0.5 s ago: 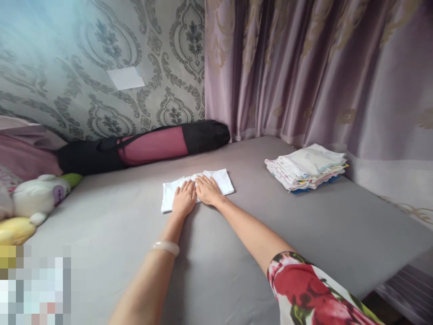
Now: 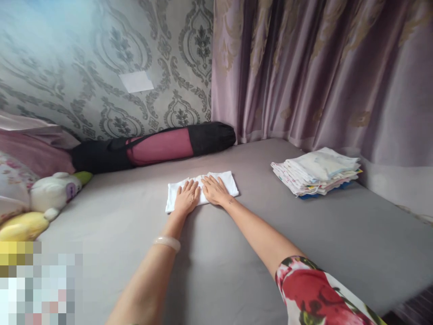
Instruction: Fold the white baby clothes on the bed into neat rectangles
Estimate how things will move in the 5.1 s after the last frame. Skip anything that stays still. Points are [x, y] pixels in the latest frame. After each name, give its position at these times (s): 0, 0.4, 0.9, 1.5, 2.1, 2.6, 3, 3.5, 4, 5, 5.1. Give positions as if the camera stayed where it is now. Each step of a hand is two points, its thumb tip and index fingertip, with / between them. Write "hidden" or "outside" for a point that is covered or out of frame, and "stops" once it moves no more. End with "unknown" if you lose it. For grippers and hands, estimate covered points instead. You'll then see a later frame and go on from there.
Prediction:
white baby garment: [202, 191] [202, 191] [202, 191] [202, 191] [202, 191] [202, 190] [201, 188] [202, 174] [206, 201] stops
left hand: [199, 188]/[197, 182] [199, 188]/[197, 182] [192, 191]/[188, 184] [187, 189]/[184, 182] [185, 188]/[184, 185] [176, 186]/[180, 182] [173, 183]/[176, 181] [169, 175]/[171, 172] [174, 216]/[182, 212] [206, 199]/[204, 190] [206, 200]/[204, 190]
right hand: [204, 187]/[201, 179] [204, 185]/[202, 177] [210, 185]/[209, 178] [217, 182]/[218, 174] [220, 181]/[220, 176] [222, 175]/[219, 173] [223, 173]/[220, 171] [231, 163]/[226, 162] [241, 200]/[232, 198] [209, 200]/[206, 188] [210, 200]/[206, 189]

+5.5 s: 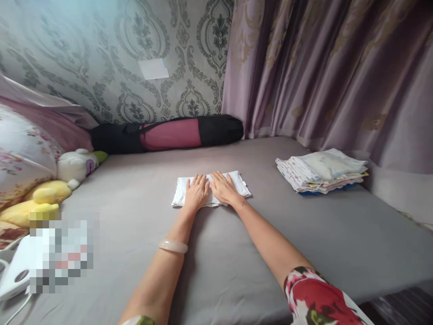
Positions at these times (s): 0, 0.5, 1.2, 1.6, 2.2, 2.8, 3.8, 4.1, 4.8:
left hand: [209, 183]/[208, 176] [208, 185]/[209, 178] [206, 184]/[204, 176] [207, 189]/[207, 180] [210, 189]/[205, 180] [201, 186]/[195, 180] [190, 184]/[184, 177] [189, 185]/[184, 179] [181, 184]/[181, 181]
right hand: [213, 183]/[210, 174] [212, 185]/[209, 177] [213, 184]/[212, 175] [210, 187]/[209, 177] [215, 185]/[215, 176] [220, 183]/[223, 175] [232, 178]/[237, 170] [233, 179]/[238, 171] [211, 186]/[212, 177]

